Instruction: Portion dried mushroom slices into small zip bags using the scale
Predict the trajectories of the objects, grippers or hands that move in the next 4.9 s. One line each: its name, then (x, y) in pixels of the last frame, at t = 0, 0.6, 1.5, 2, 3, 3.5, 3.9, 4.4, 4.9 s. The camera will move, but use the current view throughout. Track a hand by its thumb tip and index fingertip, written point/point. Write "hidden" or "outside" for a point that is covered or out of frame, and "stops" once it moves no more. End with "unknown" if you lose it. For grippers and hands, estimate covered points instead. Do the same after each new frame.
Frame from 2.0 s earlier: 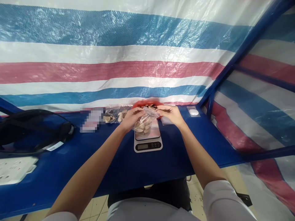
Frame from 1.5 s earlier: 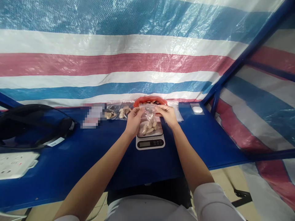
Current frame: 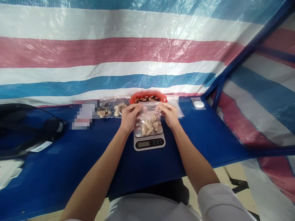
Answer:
clear zip bag filled with mushroom slices: (149, 121) (148, 123) (148, 125) (149, 126) (149, 127) (149, 126) (150, 125) (149, 124) (151, 126)
left hand: (143, 105)/(143, 108) (140, 107)/(140, 110) (142, 110)/(142, 112) (142, 110)/(142, 113) (143, 111)/(142, 113) (148, 109)/(146, 111) (149, 109)/(147, 110) (146, 108)/(145, 109) (150, 110)/(149, 110)
right hand: (158, 105)/(157, 106) (156, 107)/(156, 107) (154, 108)/(154, 110) (153, 109)/(153, 110) (154, 109)/(153, 112) (153, 109)/(153, 110) (153, 109)/(153, 111) (154, 107)/(154, 109) (152, 109)/(152, 110)

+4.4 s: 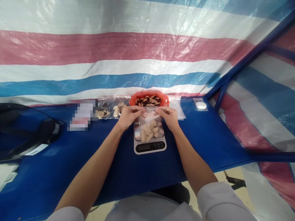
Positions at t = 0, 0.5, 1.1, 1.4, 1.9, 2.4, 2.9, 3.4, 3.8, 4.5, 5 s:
clear zip bag filled with mushroom slices: (150, 126) (152, 129) (150, 130) (149, 130) (148, 130) (149, 129) (153, 130) (152, 126) (152, 126) (140, 119) (113, 107)
left hand: (148, 111)/(146, 111) (152, 112)/(150, 112) (152, 112)/(150, 113) (151, 112)/(149, 113) (153, 113)/(150, 113) (151, 112)/(149, 112) (152, 113)/(150, 113) (148, 110)/(147, 111) (148, 111)/(148, 110) (129, 103)/(131, 109) (95, 105)/(98, 102)
right hand: (156, 109)/(156, 110) (154, 111)/(154, 112) (155, 111)/(155, 111) (155, 111)/(155, 111) (155, 112)/(153, 111) (155, 111)/(155, 111) (155, 110)/(154, 112) (157, 109)/(155, 109) (157, 109)/(154, 110) (142, 115)/(142, 109) (117, 102)/(116, 100)

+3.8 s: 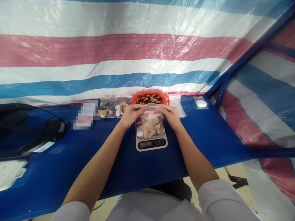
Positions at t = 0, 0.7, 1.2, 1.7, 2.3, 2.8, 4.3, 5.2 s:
clear zip bag filled with mushroom slices: (153, 123) (141, 117) (117, 106) (106, 108) stops
left hand: (149, 109)/(149, 109) (131, 101)/(132, 108) (98, 104)/(101, 101) (104, 108)/(105, 102) (109, 108)/(112, 103) (111, 109)/(112, 103) (132, 122)/(132, 114) (132, 120)/(132, 114)
right hand: (158, 107)/(155, 108) (144, 113)/(143, 108) (119, 101)/(118, 99) unknown

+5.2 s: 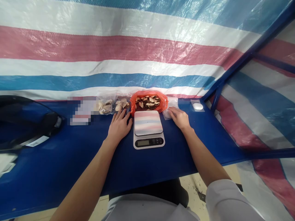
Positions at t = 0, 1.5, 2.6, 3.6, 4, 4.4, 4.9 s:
small clear zip bag: (169, 113) (155, 113) (144, 109) (140, 114) (138, 115) (139, 114) (140, 113)
left hand: (131, 119)/(130, 113) (151, 106)/(153, 107) (135, 102)/(136, 101) (138, 97)/(135, 107) (139, 100)/(137, 106) (142, 100)/(140, 108) (140, 102)/(137, 108)
right hand: (169, 111)/(167, 110) (167, 101)/(163, 101) (143, 99)/(143, 98) (143, 100)/(141, 101) unknown

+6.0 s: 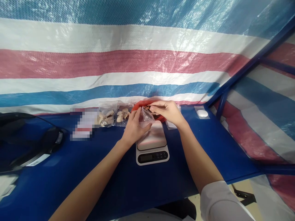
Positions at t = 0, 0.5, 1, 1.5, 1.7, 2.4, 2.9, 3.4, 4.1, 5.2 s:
small clear zip bag: (146, 119) (146, 122) (144, 124) (143, 124) (142, 123) (134, 116) (133, 118) (137, 120) (138, 127) (137, 127)
pinch of dried mushroom slices: hidden hidden hidden hidden hidden hidden (149, 111) (151, 106) (146, 117) hidden
left hand: (150, 124)/(143, 106) (150, 125)/(143, 106) (151, 127)/(141, 106) (148, 125)/(143, 109) (147, 124)/(143, 110) (142, 111)/(137, 101) (141, 114)/(138, 104) (144, 118)/(142, 106) (147, 123)/(147, 108) (149, 123)/(145, 105)
right hand: (150, 109)/(147, 108) (145, 117)/(144, 121) (141, 119)/(139, 117) (144, 115)/(143, 115) (144, 115)/(144, 118) (153, 110)/(150, 109) (151, 111)/(148, 110) (150, 107)/(147, 106) (147, 118)/(150, 123) unknown

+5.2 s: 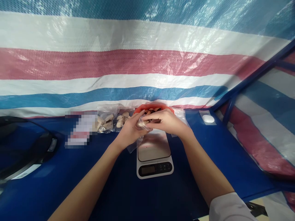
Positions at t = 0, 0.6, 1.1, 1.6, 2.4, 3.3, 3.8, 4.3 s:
small clear zip bag: (138, 134) (136, 137) (136, 133) (130, 129) (134, 129) (139, 133) (138, 135) (140, 133)
pinch of dried mushroom slices: hidden (144, 126) (139, 123) (132, 120) hidden hidden hidden (138, 139)
pinch of dried mushroom slices: hidden hidden hidden hidden (150, 115) (149, 120) (145, 124) (142, 127)
left hand: (152, 130)/(148, 110) (151, 132)/(148, 111) (149, 128)/(145, 114) (145, 124)/(139, 111) (146, 126)/(140, 111) (152, 130)/(148, 111) (150, 128)/(147, 111) (144, 121)/(143, 110)

